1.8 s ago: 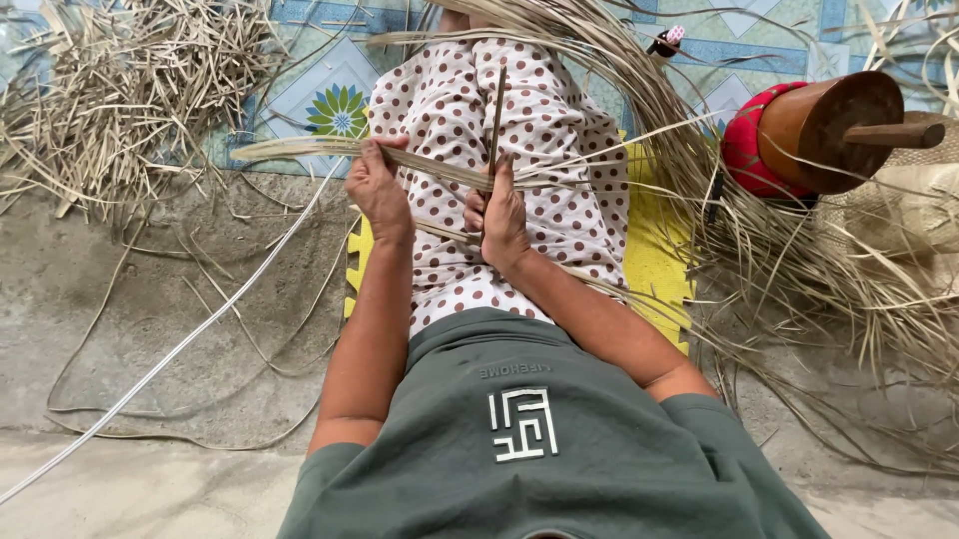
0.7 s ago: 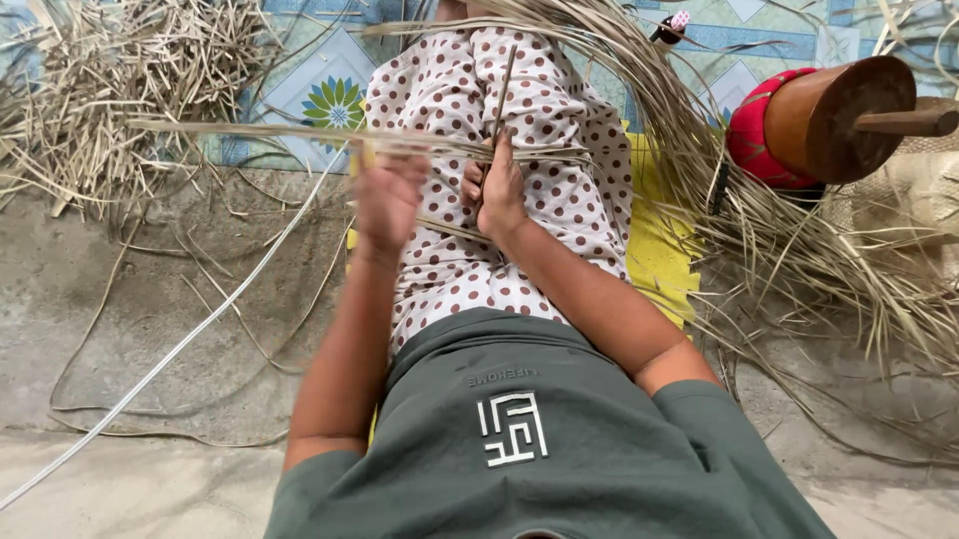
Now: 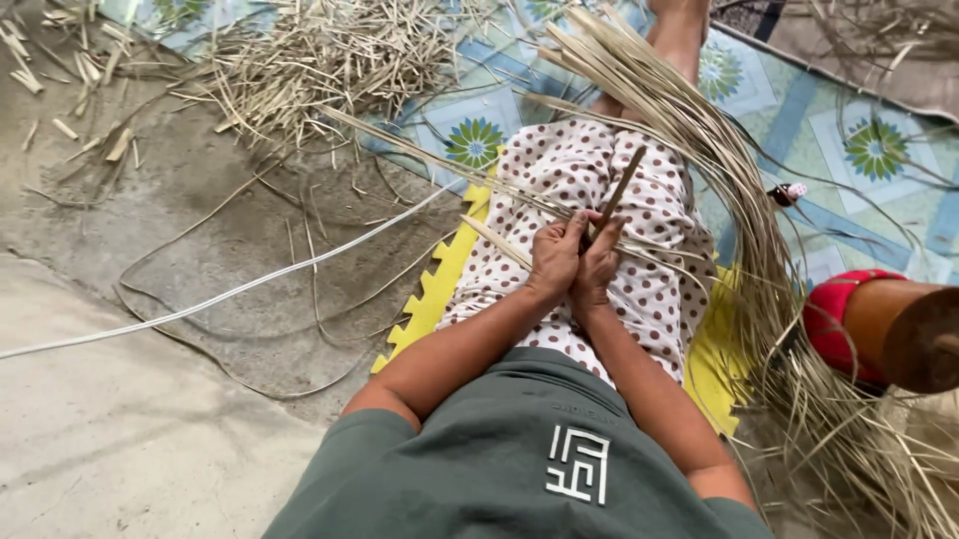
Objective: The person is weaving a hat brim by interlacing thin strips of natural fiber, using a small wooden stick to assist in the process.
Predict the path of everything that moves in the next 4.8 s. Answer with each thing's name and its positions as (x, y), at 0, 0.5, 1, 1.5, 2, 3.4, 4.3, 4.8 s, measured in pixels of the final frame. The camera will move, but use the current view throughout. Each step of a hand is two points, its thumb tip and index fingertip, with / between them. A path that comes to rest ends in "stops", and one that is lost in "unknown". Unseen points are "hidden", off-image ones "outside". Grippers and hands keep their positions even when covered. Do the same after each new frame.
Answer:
flat wooden stick: (614, 202) (638, 218) (689, 226) (719, 225) (684, 214) (722, 208) (699, 236) (723, 225)
split pale fiber strip: (532, 198) (564, 199) (593, 206) (686, 232) (656, 235) (675, 233) (651, 249) (680, 261)
left hand: (554, 197)/(572, 204) (557, 178)/(577, 189) (517, 138)/(535, 143) (710, 249)/(723, 242) (656, 222)/(663, 234) (670, 232)/(687, 217) (581, 182)/(590, 188) (643, 252)/(636, 251)
right hand: (597, 217)/(592, 213) (651, 226)/(605, 235) (704, 238)/(653, 258) (731, 237)/(685, 235) (700, 244)/(669, 241) (703, 230)/(691, 224) (716, 249)/(666, 263) (742, 239)/(695, 264)

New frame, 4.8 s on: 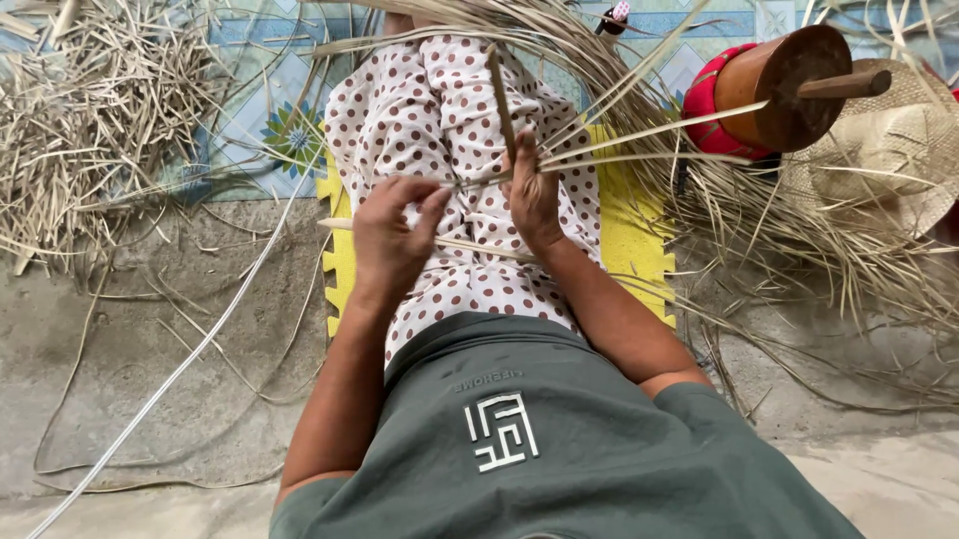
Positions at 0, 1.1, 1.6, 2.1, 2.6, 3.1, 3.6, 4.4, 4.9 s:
flat wooden stick: (505, 123) (527, 118) (694, 76) (429, 153) (783, 74) (735, 108) hidden hidden (379, 88)
split pale fiber strip: (487, 180) (489, 203) (398, 155) (433, 174) (398, 121) (450, 128) (461, 182) (472, 229) (434, 224)
left hand: (447, 191)/(443, 193) (436, 239)/(440, 261) (363, 210)/(367, 238) (417, 187)/(423, 218) (358, 169)/(375, 184) (334, 106)/(314, 117) unknown
right hand: (526, 128)/(506, 173) (547, 119)/(531, 175) (713, 76)/(655, 123) (462, 177)/(422, 180) (759, 116)/(724, 81) (702, 94)/(720, 70) unknown

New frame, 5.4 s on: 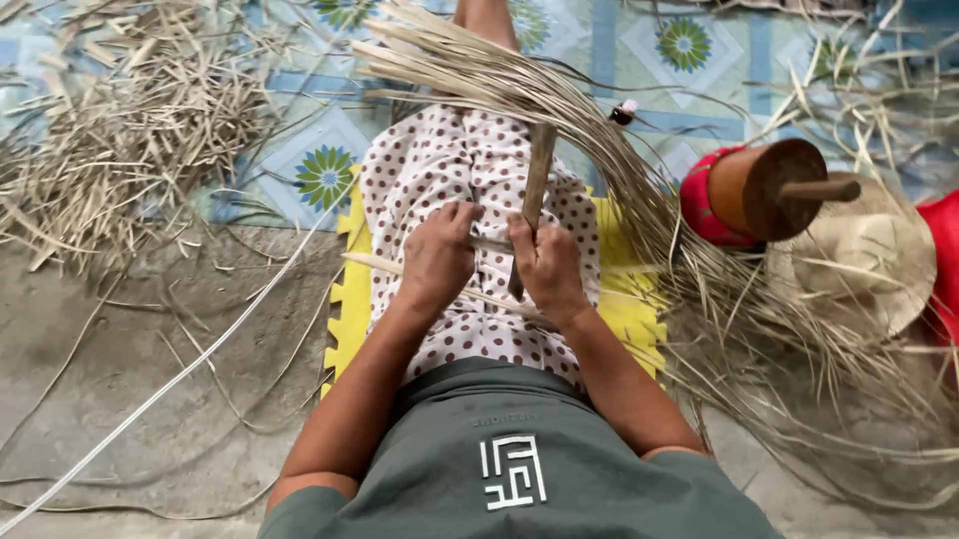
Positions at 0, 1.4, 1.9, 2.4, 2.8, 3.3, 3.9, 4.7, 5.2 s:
flat wooden stick: (532, 202) (445, 158) (472, 155) (498, 170) (547, 181) (578, 174) (522, 133) (573, 157) (636, 167)
split pale fiber strip: (494, 244) (538, 208) (547, 204) (491, 196) (442, 198) (406, 198) (460, 167) (496, 181) (526, 196)
left hand: (466, 236)/(478, 215) (473, 198)/(476, 197) (431, 183)/(444, 185) (342, 177)/(357, 173) (236, 177)/(249, 174) (92, 172)/(110, 163) (380, 172)/(412, 160) (442, 163)/(457, 164) (464, 186)/(491, 216)
right hand: (512, 218)/(507, 245) (455, 183)/(443, 179) (475, 172)/(460, 182) (518, 177)/(483, 184) (566, 182)/(535, 211) (596, 182)/(566, 210) (537, 146)/(501, 170) (591, 168)/(557, 189) (657, 173)/(614, 199)

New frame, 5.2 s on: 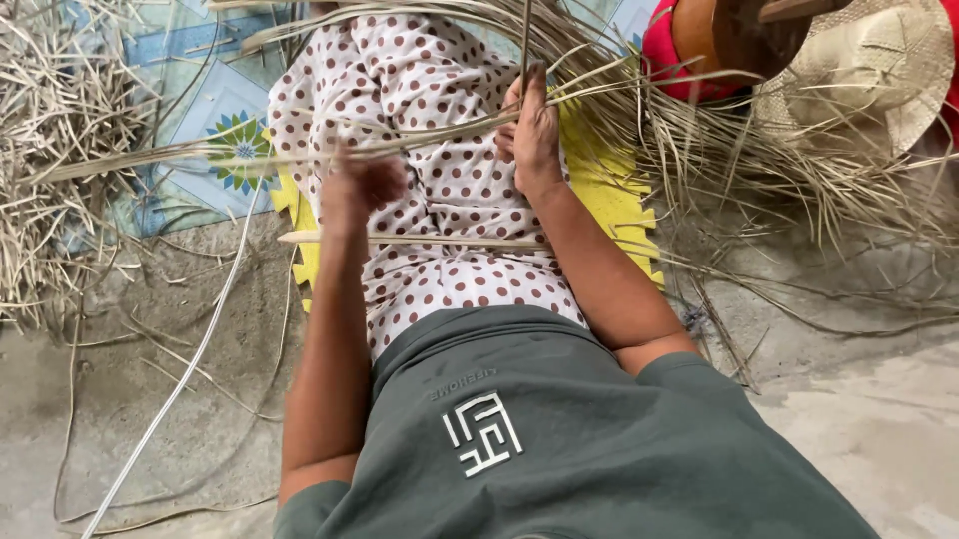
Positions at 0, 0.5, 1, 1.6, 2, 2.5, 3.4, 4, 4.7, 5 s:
flat wooden stick: (524, 67) (524, 73) (591, 75) (526, 98) (543, 107) (706, 55) (466, 27) (462, 148) (460, 206) (483, 225)
split pale fiber strip: (412, 141) (510, 135) (488, 141) (516, 160) (526, 163) (530, 160) (328, 73) (435, 187) (422, 211) (427, 215)
left hand: (339, 151)/(385, 176) (516, 132)/(498, 158) (410, 149)/(403, 176) (518, 168)/(503, 144) (517, 174)/(516, 192) (390, 201)/(395, 223) (33, 156)/(28, 186) (42, 189)/(63, 215) (289, 196)/(303, 175) (308, 236)/(289, 223)
right hand: (547, 69)/(515, 113) (544, 94)/(511, 123) (607, 84)/(579, 123) (556, 100)/(530, 149) (569, 98)/(535, 159) (705, 74)/(691, 105) (452, 24)/(438, 69) unknown

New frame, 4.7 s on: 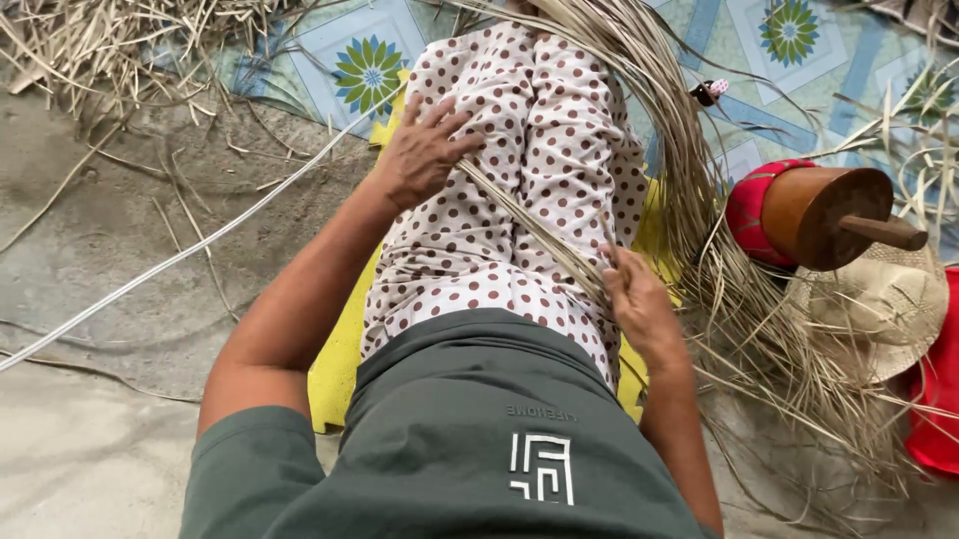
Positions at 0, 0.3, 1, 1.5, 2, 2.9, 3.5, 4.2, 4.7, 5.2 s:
flat wooden stick: (613, 252) (614, 277) (610, 181) (606, 110) (642, 178) (661, 168) outside hidden hidden outside
split pale fiber strip: (532, 225) (532, 229) (522, 254) stops
split pale fiber strip: (532, 21) (532, 21) (532, 21) (515, 87) (510, 151) (508, 199) (618, 270) (599, 262) (610, 227) (523, 200)
left hand: (461, 149)/(485, 139) (454, 191)/(437, 168) (532, 215)/(533, 179) (478, 129)/(478, 122) (389, 130)/(393, 108) (483, 236)/(484, 255) (335, 164)/(323, 196) (187, 118)/(207, 130) unknown
right hand: (613, 273)/(608, 252) (611, 291)/(609, 289) (626, 85)/(642, 53) (608, 118)/(611, 116) (634, 180)/(639, 172) (623, 172)/(615, 187) outside unknown

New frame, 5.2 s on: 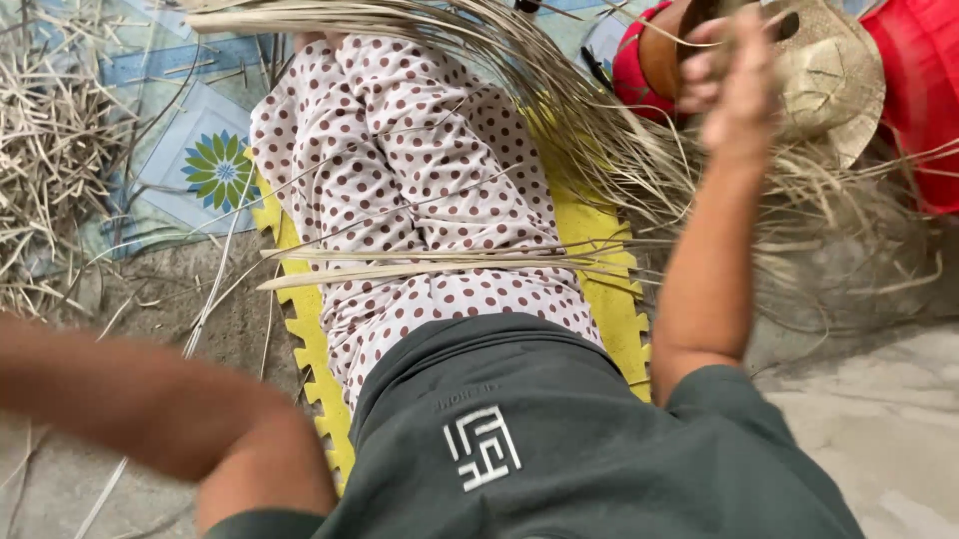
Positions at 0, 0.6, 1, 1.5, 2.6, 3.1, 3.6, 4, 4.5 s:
flat wooden stick: (734, 42) (387, 154) (283, 136) (249, 207) (324, 168) (326, 143) (338, 175) (352, 191) (346, 144)
split pale fiber strip: (435, 195) (445, 134) (393, 161) (391, 190) (321, 205) (326, 182) (324, 203) (298, 211) (272, 186)
left hand: (28, 71)/(0, 45) (375, 182)/(367, 168) (302, 192)/(267, 164) (269, 178)/(267, 180) (122, 196)/(158, 161) (256, 184)/(289, 166) (230, 175)/(256, 174) (167, 185)/(195, 180) (84, 191)/(188, 174)
right hand: (755, 8)/(706, 35) (399, 205)/(392, 195) (317, 150)/(300, 183) (260, 211)/(267, 223) (347, 165)/(332, 206) (348, 145)/(316, 179) (362, 168)/(350, 222) (376, 182)/(365, 238) (367, 137)/(346, 182)

